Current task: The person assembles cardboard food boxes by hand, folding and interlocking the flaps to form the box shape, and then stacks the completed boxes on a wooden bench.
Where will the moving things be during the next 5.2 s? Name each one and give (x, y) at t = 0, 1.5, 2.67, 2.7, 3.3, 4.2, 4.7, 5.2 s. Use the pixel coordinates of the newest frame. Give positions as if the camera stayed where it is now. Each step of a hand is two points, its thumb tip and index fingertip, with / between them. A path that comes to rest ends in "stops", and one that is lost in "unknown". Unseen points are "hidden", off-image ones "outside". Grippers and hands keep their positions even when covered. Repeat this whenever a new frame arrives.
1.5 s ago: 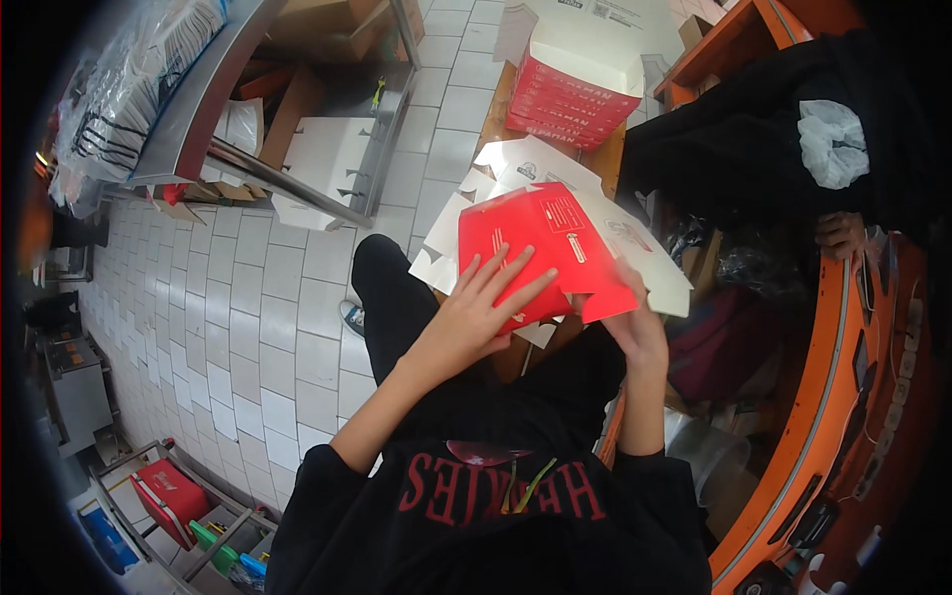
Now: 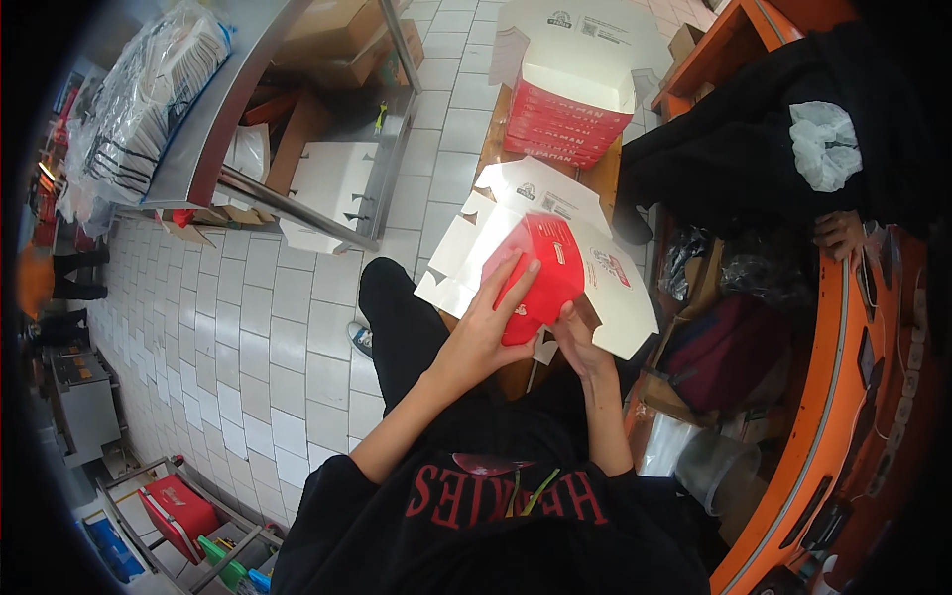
red and white cardboard food box: (547, 277) (497, 272) (496, 298) (496, 298) (521, 278) (496, 261) (496, 271) (505, 269)
left hand: (533, 343)/(539, 263) (530, 309)/(518, 289) (455, 274)/(477, 245) (454, 272)/(475, 243) (452, 268)/(493, 245) (488, 277)/(473, 259) (482, 272)/(496, 251) (485, 273)/(496, 257)
right hand: (564, 302)/(563, 263) (525, 370)/(544, 287) (514, 380)/(509, 338) (514, 382)/(509, 342) (533, 329)/(580, 262) (532, 302)/(542, 256) (513, 309)/(527, 263) (507, 310)/(534, 261)

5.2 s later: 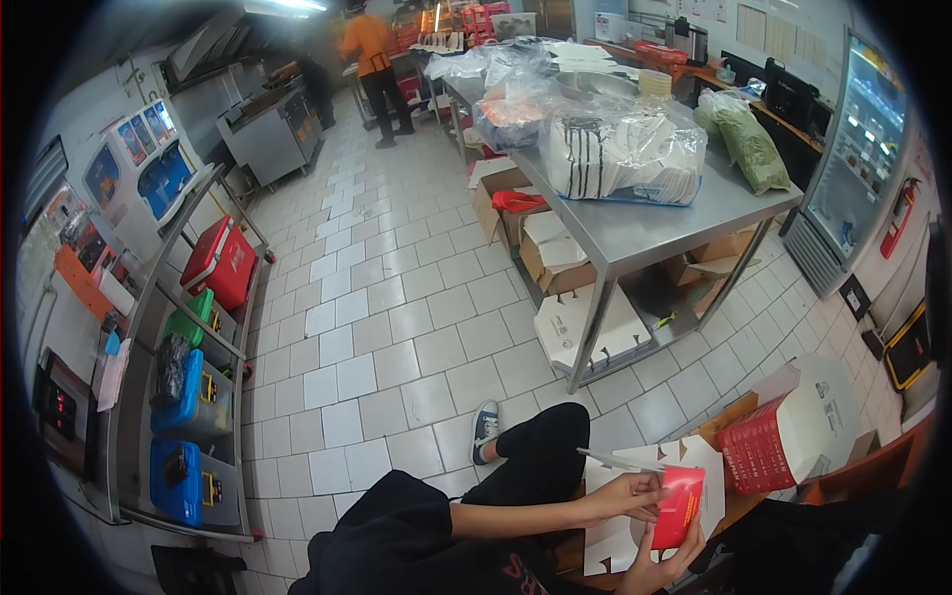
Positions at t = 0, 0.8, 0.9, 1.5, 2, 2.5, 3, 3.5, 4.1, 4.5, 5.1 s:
red and white cardboard food box: (675, 503) (659, 509) (647, 515) (677, 518) (679, 516) (673, 522) (668, 523) (667, 524) (660, 527) (687, 520) (804, 426)
left hand: (663, 494)/(666, 491) (659, 530)/(663, 518) (656, 540)/(658, 528) (631, 480)/(638, 458) (635, 483)/(652, 464) (635, 484)/(650, 471) (632, 486)/(646, 468) (631, 489)/(646, 475) (628, 492)/(643, 475) (650, 474)/(657, 466) (779, 397)/(777, 393)
right hand: (657, 523)/(702, 513) (644, 538)/(700, 520) (645, 544)/(687, 527) (712, 572)/(716, 561) (705, 565)/(713, 555) (703, 571)/(713, 562) (696, 569)/(710, 558) (694, 571)/(709, 557) (686, 576)/(702, 563) (710, 564)/(712, 555) (835, 453)/(828, 459)

